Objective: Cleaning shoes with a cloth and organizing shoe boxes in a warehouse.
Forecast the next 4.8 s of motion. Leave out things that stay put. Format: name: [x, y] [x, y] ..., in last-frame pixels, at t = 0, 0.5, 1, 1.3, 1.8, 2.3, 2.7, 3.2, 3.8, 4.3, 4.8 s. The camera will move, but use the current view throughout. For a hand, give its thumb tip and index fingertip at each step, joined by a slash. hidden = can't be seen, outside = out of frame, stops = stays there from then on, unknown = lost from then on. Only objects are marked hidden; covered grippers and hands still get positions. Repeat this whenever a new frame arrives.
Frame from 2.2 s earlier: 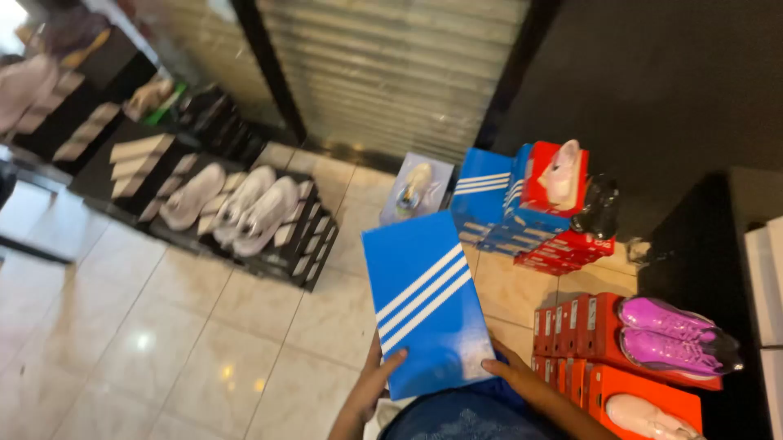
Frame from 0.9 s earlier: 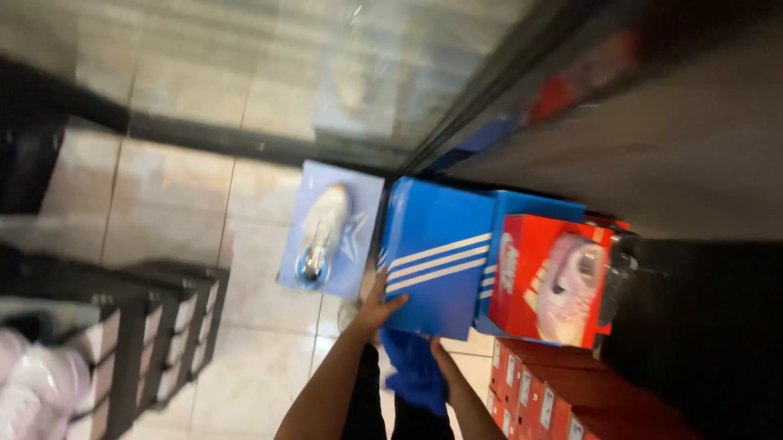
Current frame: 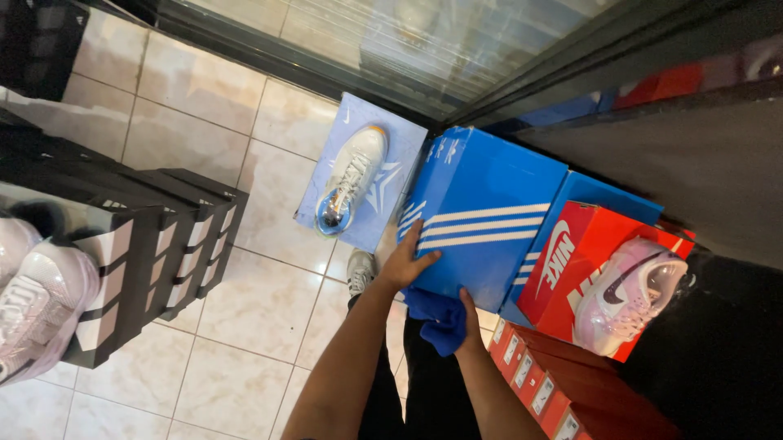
blue Adidas shoe box: [483, 220] [477, 213] [436, 178] stops
blue cleaning cloth: [437, 318] [432, 317] [422, 371] outside outside outside outside outside outside outside outside
left hand: [441, 252]/[422, 221] [436, 250]/[418, 218] [398, 392]/[398, 344] outside outside outside outside outside outside outside outside
right hand: [465, 283]/[428, 288] [454, 274]/[424, 281] [432, 345]/[425, 333] outside/[373, 392] outside outside outside outside outside outside outside

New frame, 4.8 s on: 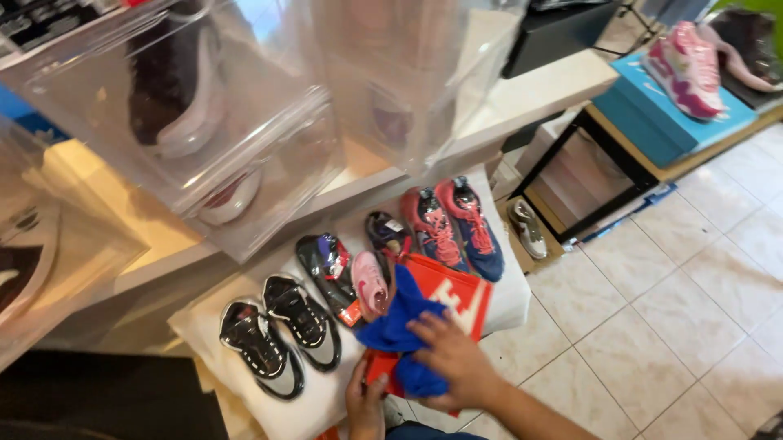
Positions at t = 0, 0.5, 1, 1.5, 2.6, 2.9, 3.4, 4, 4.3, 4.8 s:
blue cleaning cloth: [407, 332] [703, 357] outside outside outside outside outside outside outside outside
red Nike shoe box: [438, 320] [617, 402] outside outside outside outside outside outside outside hidden
left hand: [384, 373]/[370, 350] [570, 404]/[553, 363] outside outside/[745, 419] outside outside outside outside outside outside
right hand: [415, 398]/[413, 359] [664, 397]/[696, 359] outside outside outside outside outside outside outside outside

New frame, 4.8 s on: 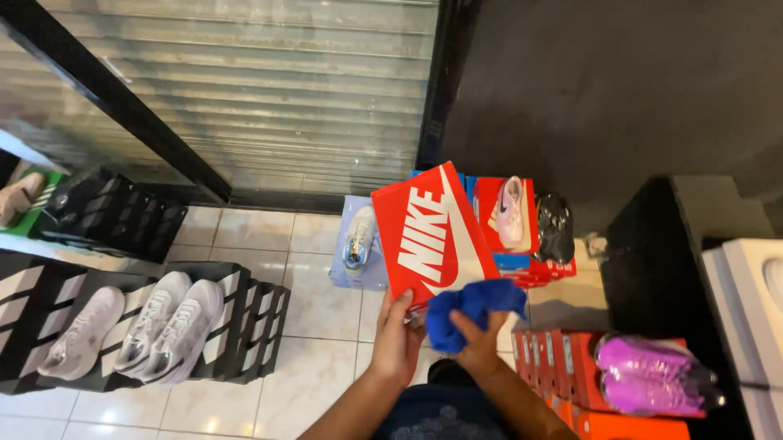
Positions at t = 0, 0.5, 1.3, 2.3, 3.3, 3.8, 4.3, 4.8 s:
blue cleaning cloth: [471, 310] [481, 280] [448, 247] [455, 254] [348, 310] outside outside outside
red Nike shoe box: [433, 238] [432, 197] [441, 197] [433, 194] [353, 226] stops
left hand: [411, 291]/[409, 274] [414, 230]/[405, 217] [428, 219]/[416, 209] [428, 213]/[410, 202] [310, 338]/[302, 371] outside outside outside
right hand: [440, 336]/[455, 316] [480, 284]/[476, 259] [444, 234]/[461, 228] [448, 248]/[453, 244] [352, 304]/[342, 299] outside outside outside

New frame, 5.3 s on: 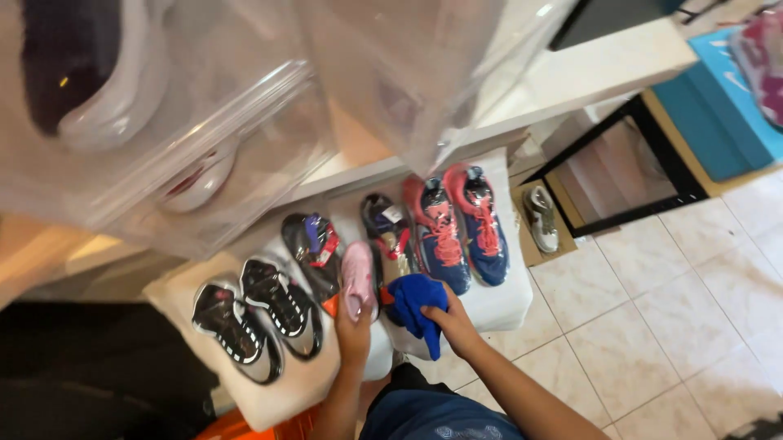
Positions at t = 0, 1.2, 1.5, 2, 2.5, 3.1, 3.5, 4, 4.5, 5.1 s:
blue cleaning cloth: [417, 306] outside outside outside outside outside outside outside outside outside
small pink Nike sneaker: [357, 280] outside outside outside outside outside outside outside outside outside
left hand: [367, 301]/[350, 287] outside outside outside outside outside outside outside outside outside
right hand: [424, 309]/[423, 283] outside outside outside outside outside outside outside outside outside

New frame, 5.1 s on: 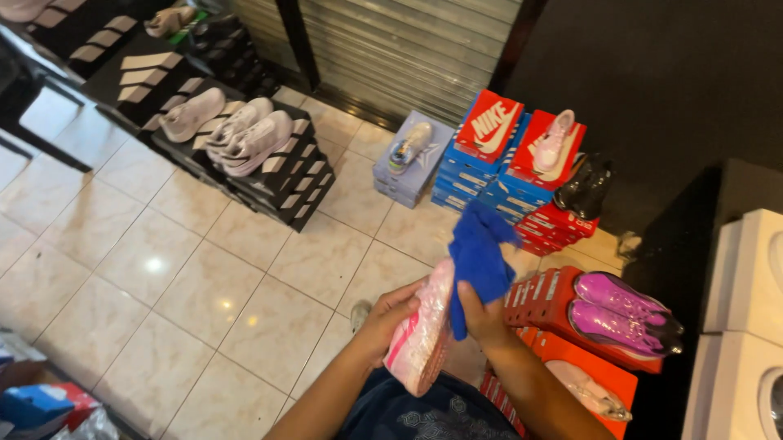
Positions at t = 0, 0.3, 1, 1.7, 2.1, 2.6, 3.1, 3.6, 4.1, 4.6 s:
blue cleaning cloth: [481, 257] [450, 289] [487, 219] [489, 168] [483, 185] [487, 178] [469, 211] [415, 252] [357, 264] [245, 220]
small pink Nike sneaker: [423, 328] [436, 233] [464, 161] [479, 142] [473, 147] [494, 136] stops
left hand: [420, 303]/[431, 281] [428, 228]/[431, 209] [471, 168]/[480, 169] [476, 154]/[467, 134] [464, 160]/[462, 141] [455, 143]/[459, 137] [428, 163]/[430, 162] [391, 233]/[394, 233] [319, 257]/[325, 252] [228, 218]/[234, 214]
right hand: [465, 284]/[473, 255] [440, 300]/[448, 271] [475, 216]/[475, 224] [485, 159]/[498, 164] [472, 180]/[487, 178] [480, 171]/[491, 173] [464, 203]/[483, 208] [407, 240]/[432, 243] [344, 257]/[375, 253] [226, 218]/[262, 210]

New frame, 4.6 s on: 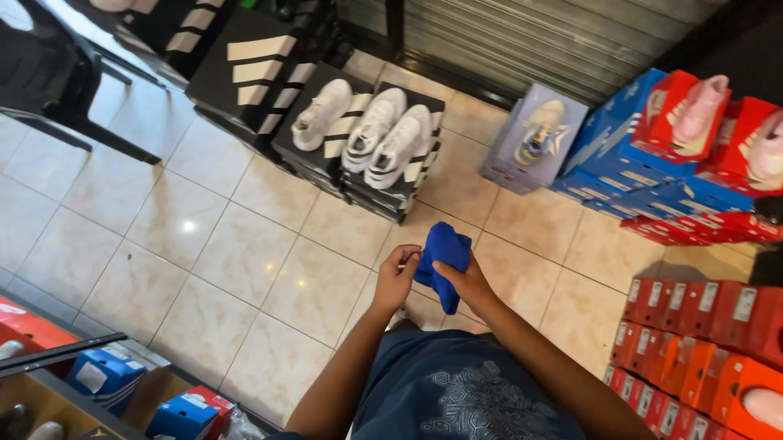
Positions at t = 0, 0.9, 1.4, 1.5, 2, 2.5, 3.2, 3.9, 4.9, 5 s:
blue cleaning cloth: [443, 259] [429, 145] [413, 106] [414, 103] [403, 76] [348, 152] [305, 71] outside outside [268, 12]
white Adidas sneaker: [399, 147] [388, 129] [383, 143] [384, 142] [367, 144] [252, 112] [189, 67] [192, 53] [208, 50] [175, 44]
left hand: [416, 254]/[420, 248] [366, 159]/[354, 171] [349, 157]/[343, 181] [351, 161]/[345, 184] [325, 172]/[334, 180] [234, 161]/[247, 145] [193, 138]/[188, 109] [254, 122]/[185, 108] [220, 130]/[205, 106] [189, 127]/[180, 98]
right hand: [431, 263]/[450, 240] [417, 136]/[435, 140] [402, 109]/[411, 103] [403, 104]/[413, 104] [391, 80]/[395, 87] [348, 150]/[341, 120] [286, 85]/[259, 53] [168, 32]/outside [274, 6]/[237, 8] [264, 30]/[217, 52]

